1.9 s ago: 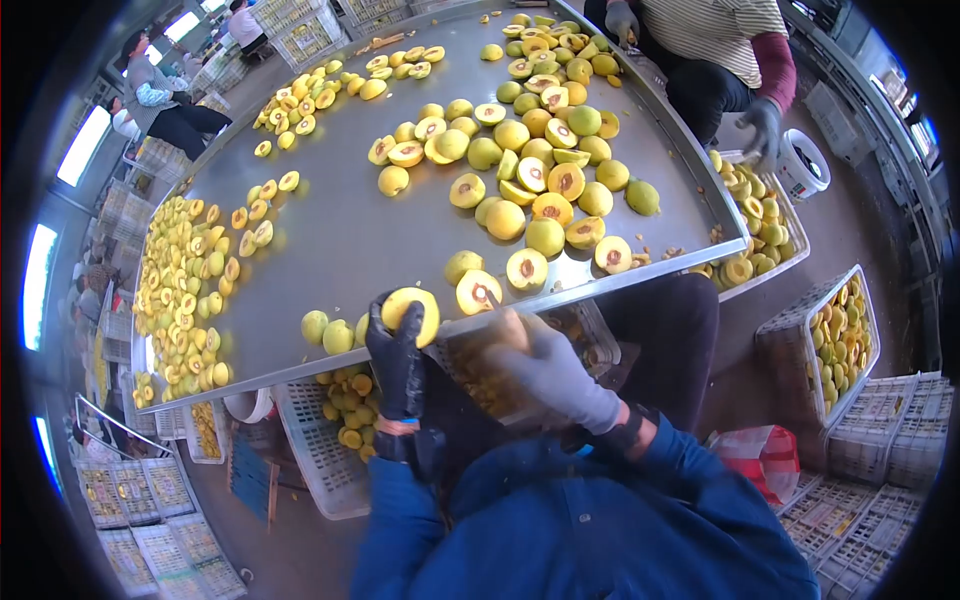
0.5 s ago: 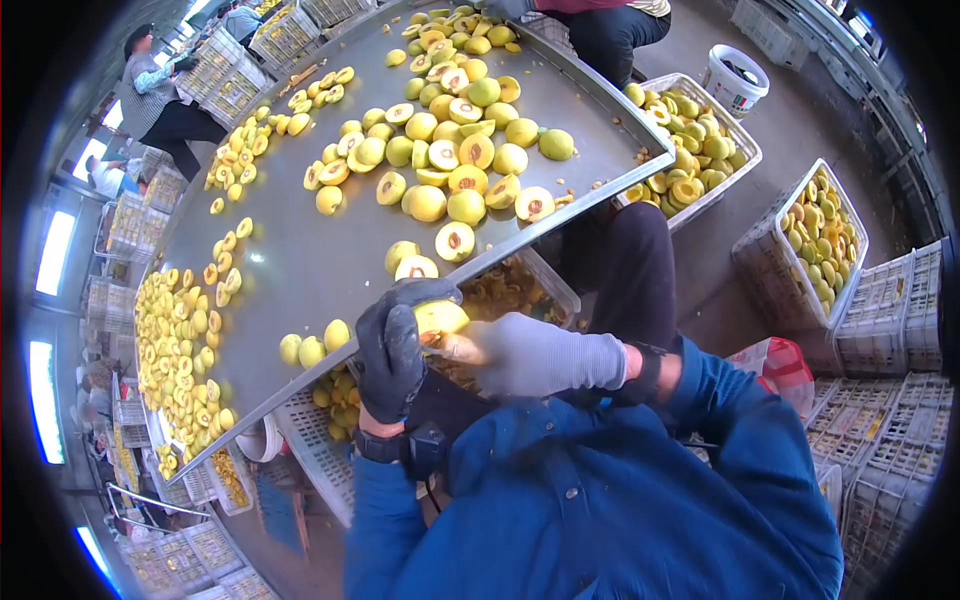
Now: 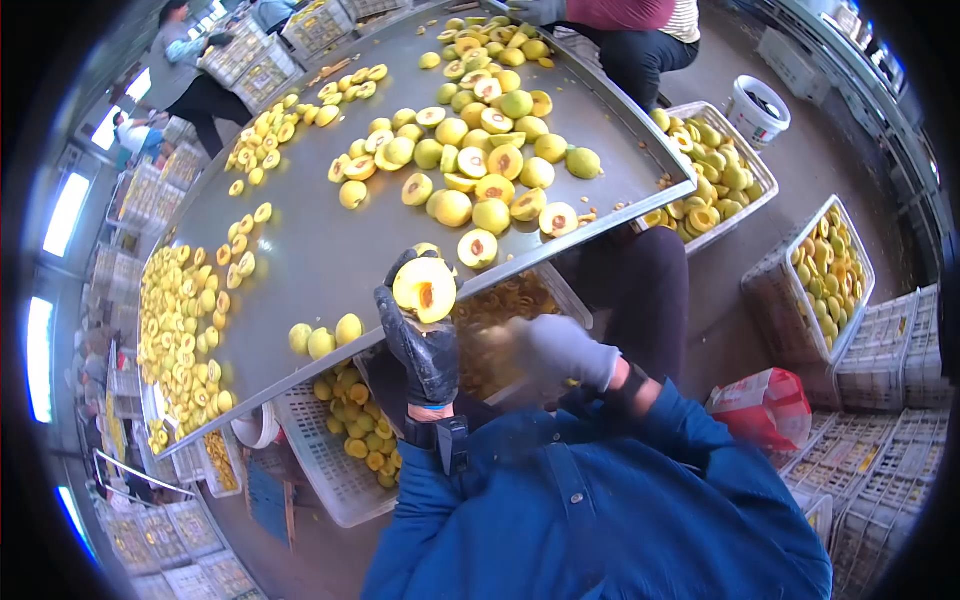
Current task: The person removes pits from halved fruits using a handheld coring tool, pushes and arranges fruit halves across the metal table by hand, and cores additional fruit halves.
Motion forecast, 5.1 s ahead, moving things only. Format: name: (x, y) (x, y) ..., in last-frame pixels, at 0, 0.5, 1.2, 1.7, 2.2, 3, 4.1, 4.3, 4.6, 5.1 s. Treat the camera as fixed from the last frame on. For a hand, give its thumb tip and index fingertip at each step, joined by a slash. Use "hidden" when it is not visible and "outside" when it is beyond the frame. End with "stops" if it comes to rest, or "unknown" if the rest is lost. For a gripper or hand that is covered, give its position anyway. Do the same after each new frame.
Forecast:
wooden-handled coring tool: (492, 337) (441, 330) (493, 319) (534, 318) (522, 328) (504, 342) (540, 122) (587, 135) (618, 109) (327, 109)
yellow peach half: (425, 289) (435, 315) (427, 357) hidden hidden hidden hidden hidden hidden hidden
left hand: (442, 296)/(416, 273) (443, 338)/(428, 308) (424, 392)/(415, 375) (349, 376)/(331, 365) (453, 271)/(425, 251) (445, 272)/(429, 252) stops
right hand: (503, 359)/(505, 352) (444, 358)/(452, 331) (495, 331)/(504, 324) (529, 326)/(528, 330) (514, 326)/(505, 342) (511, 341)/(512, 351) (534, 135)/(535, 140) (571, 150)/(570, 154) (595, 108)/(595, 117) (353, 115)/(353, 99)

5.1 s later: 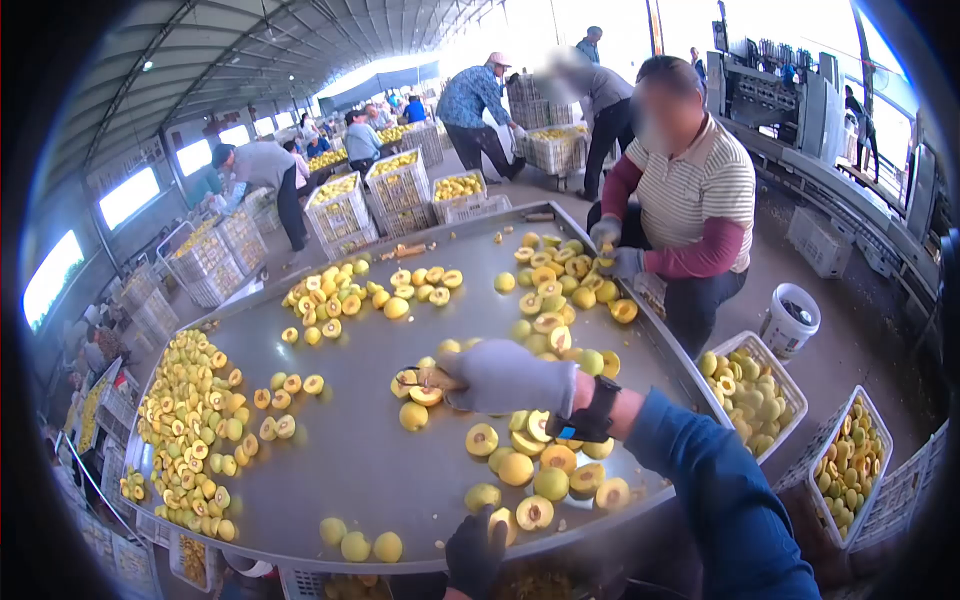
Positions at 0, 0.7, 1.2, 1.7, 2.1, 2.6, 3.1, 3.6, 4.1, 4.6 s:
wooden-handled coring tool: (429, 376) (635, 365) (645, 420) (637, 339) (619, 452) (628, 451) (623, 453) (632, 448) (630, 447) (630, 472)
yellow-green peach half: (333, 531) (333, 531) (333, 531) (333, 531) (333, 531) (333, 531) (333, 531) (327, 522) (385, 499) (489, 545)
yellow-green peach half: (355, 546) (355, 546) (355, 546) (355, 546) (389, 535) (434, 516) (482, 494) (491, 505) stops
yellow peach half: (387, 547) (387, 547) (387, 547) (387, 547) (387, 547) (385, 540) (482, 531) (515, 529) stops
peach half with red pit: (501, 526) (503, 523) (503, 526) (505, 527) (506, 531) (496, 524) (508, 515) (545, 520) stops
left hand: (503, 527)/(489, 513) (504, 523)/(490, 504) (500, 523)/(488, 506) (501, 525)/(489, 508) (505, 531)/(486, 521) (369, 529)/(349, 510) (474, 510)/(461, 481) (361, 528)/(333, 507) (360, 506)/(380, 488) (473, 539)/(483, 514)
right hand: (456, 395)/(456, 373) (633, 385)/(641, 376) (645, 434)/(651, 418) (640, 356)/(644, 343) (609, 479)/(616, 464) (618, 471)/(629, 455) (618, 472)/(624, 454) (619, 465)/(629, 459) (620, 466)/(632, 452) (613, 490)/(622, 480)

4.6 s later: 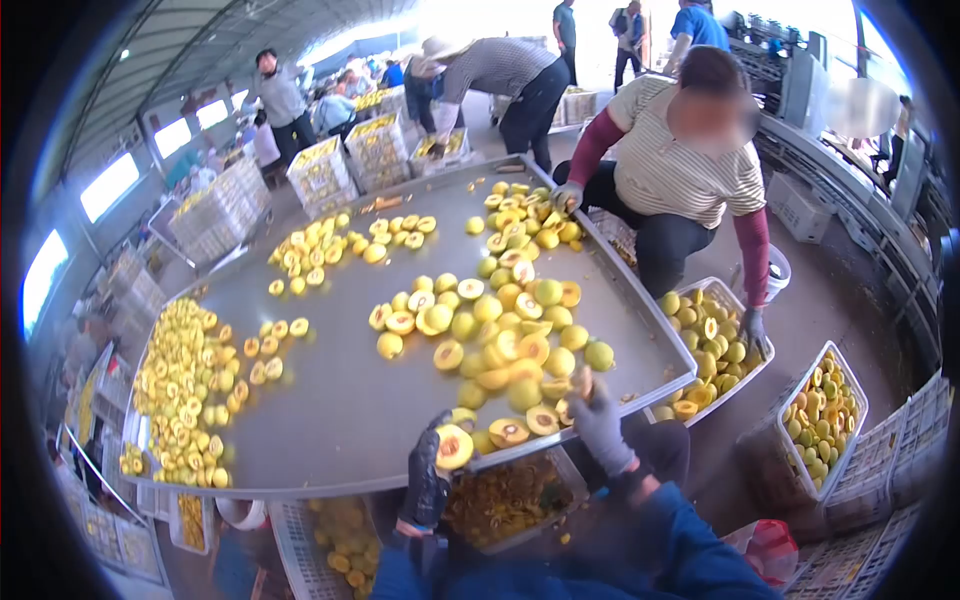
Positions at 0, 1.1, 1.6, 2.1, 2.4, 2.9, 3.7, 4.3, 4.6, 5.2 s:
wooden-handled coring tool: (582, 381) (546, 453) (534, 479) (657, 396) (654, 372) (539, 482) (567, 484) (564, 479) (529, 501) (501, 495)
yellow-green peach half: (451, 446) (518, 460) (468, 482) (474, 486) (483, 481) (490, 496) (523, 496) (524, 492) (494, 487) (487, 486)
left hand: (435, 435)/(446, 415) (509, 456)/(514, 435) (463, 454)/(468, 434) (466, 447)/(470, 428) (486, 446)/(489, 427) (491, 466)/(497, 445) (500, 479)/(509, 458) (491, 487)/(515, 462) (459, 480)/(484, 450) (451, 485)/(472, 450)
right hand: (566, 397)/(576, 390) (533, 466)/(517, 465) (526, 497)/(528, 485) (646, 406)/(636, 402) (634, 385)/(637, 365) (532, 505)/(540, 483) (549, 501)/(545, 479) (546, 498)/(557, 482) (526, 515)/(544, 506) (501, 523)/(513, 509)

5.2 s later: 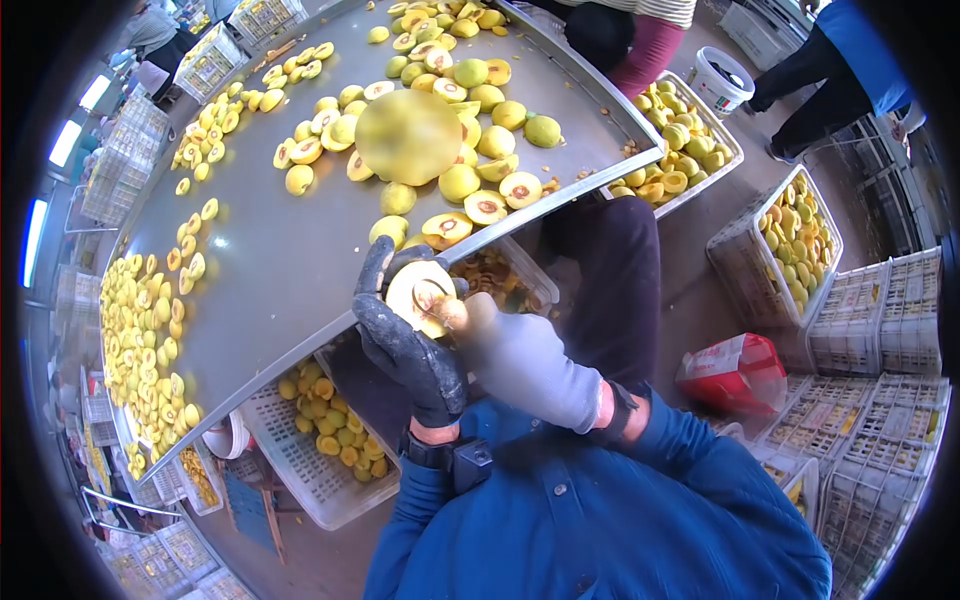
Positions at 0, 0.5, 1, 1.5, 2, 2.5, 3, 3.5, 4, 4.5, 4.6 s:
wooden-handled coring tool: (447, 309) (442, 317) (456, 339) (448, 349) (398, 344) (395, 350) (462, 297) (532, 255) (519, 264) stops
yellow-green peach half: (420, 297) (424, 304) (429, 308) (426, 312) (366, 336) (356, 350) (318, 376) hidden hidden hidden hidden
left hand: (362, 304)/(388, 250) (385, 295)/(390, 255) (389, 285)/(410, 264) (369, 316)/(430, 279) (308, 343)/(338, 300) (301, 362)/(323, 312) (279, 385)/(285, 352) (357, 271)/(336, 255) (413, 237)/(373, 224) (407, 241)/(373, 226) (403, 244)/(372, 226)
right hand: (456, 347)/(467, 324) (467, 355)/(477, 332) (476, 382)/(472, 355) (457, 382)/(459, 370) (428, 360)/(430, 342) (433, 353)/(437, 341) (484, 314)/(489, 299) (541, 269)/(527, 257) (534, 282)/(519, 264) (536, 282)/(518, 263) (530, 281)/(530, 272)

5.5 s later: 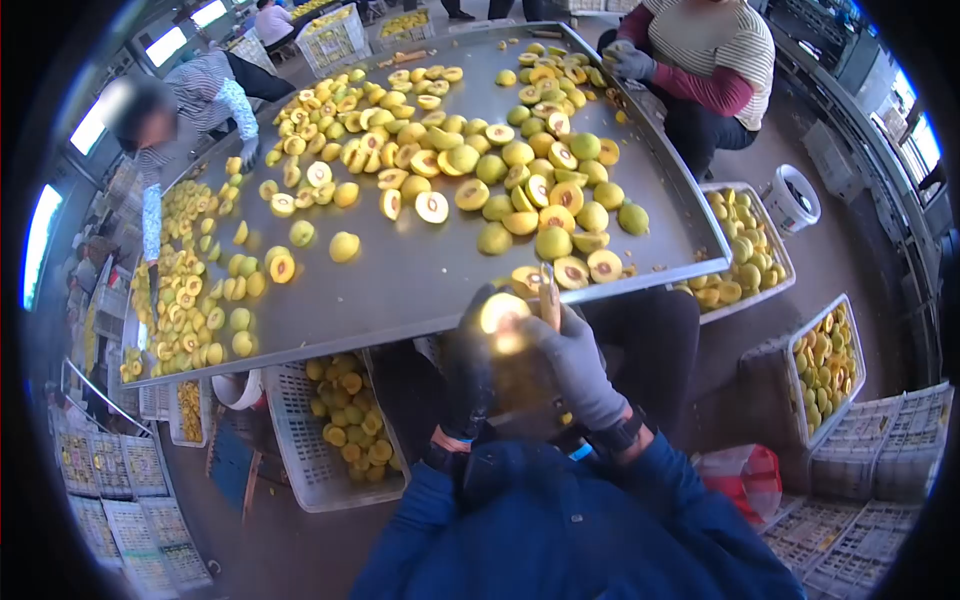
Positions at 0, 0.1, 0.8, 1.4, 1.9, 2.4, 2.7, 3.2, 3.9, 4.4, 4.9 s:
wooden-handled coring tool: (549, 298) (546, 307) (538, 344) (548, 334) (548, 324) (513, 361) (512, 361) (522, 381) (502, 376) (519, 346) (594, 331)
yellow-green peach half: (504, 316) (496, 319) (475, 351) (519, 341) (510, 337) (498, 349) (501, 349) (511, 364) (503, 348) (403, 349) hidden
left hand: (489, 334)/(485, 297) (481, 336)/(477, 290) (477, 353)/(469, 308) (522, 346)/(519, 311) (469, 328)/(493, 292) (435, 339)/(457, 293) (452, 334)/(458, 292) (457, 338)/(481, 309) (458, 318)/(494, 304) (350, 342)/(373, 316) (338, 339)/(314, 325)
right hand: (527, 316)/(519, 308) (524, 330)/(515, 326) (513, 372)/(527, 337) (521, 360)/(540, 334) (523, 346)/(525, 333) (516, 385)/(534, 377) (521, 386)/(535, 378) (516, 411)/(515, 399) (504, 397)/(507, 391) (511, 357)/(514, 361) (585, 350)/(590, 346)

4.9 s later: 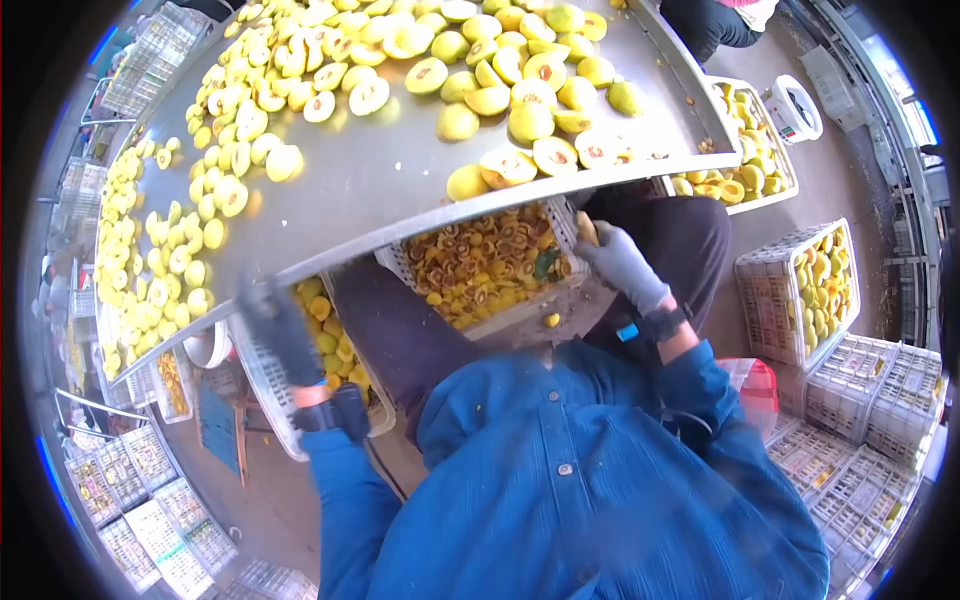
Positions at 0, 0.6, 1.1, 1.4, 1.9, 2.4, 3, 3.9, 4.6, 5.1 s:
wooden-handled coring tool: (585, 226) (577, 263) (491, 241) (481, 248) (514, 304) (511, 262) (492, 248) (459, 395) hidden hidden
yellow peach half: (468, 183) (453, 150) (457, 214) (473, 219) (494, 259) (431, 203) (438, 246) (461, 356) hidden hidden
left hand: (278, 275)/(250, 264) (464, 159)/(456, 131) (394, 194)/(453, 162) (393, 208)/(465, 171) (434, 219)/(501, 202) (413, 196)/(418, 167) (409, 239)/(425, 211) (469, 391)/(452, 358) (294, 350)/(277, 333) (509, 164)/(478, 134)
right hand: (576, 249)/(581, 245) (576, 285)/(585, 275) (499, 279)/(521, 258) (491, 292)/(511, 273) (515, 360)/(509, 364) (514, 286)/(523, 279) (520, 272)/(531, 257) (477, 411)/(485, 389) (524, 320)/(523, 310) (526, 340)/(532, 335)

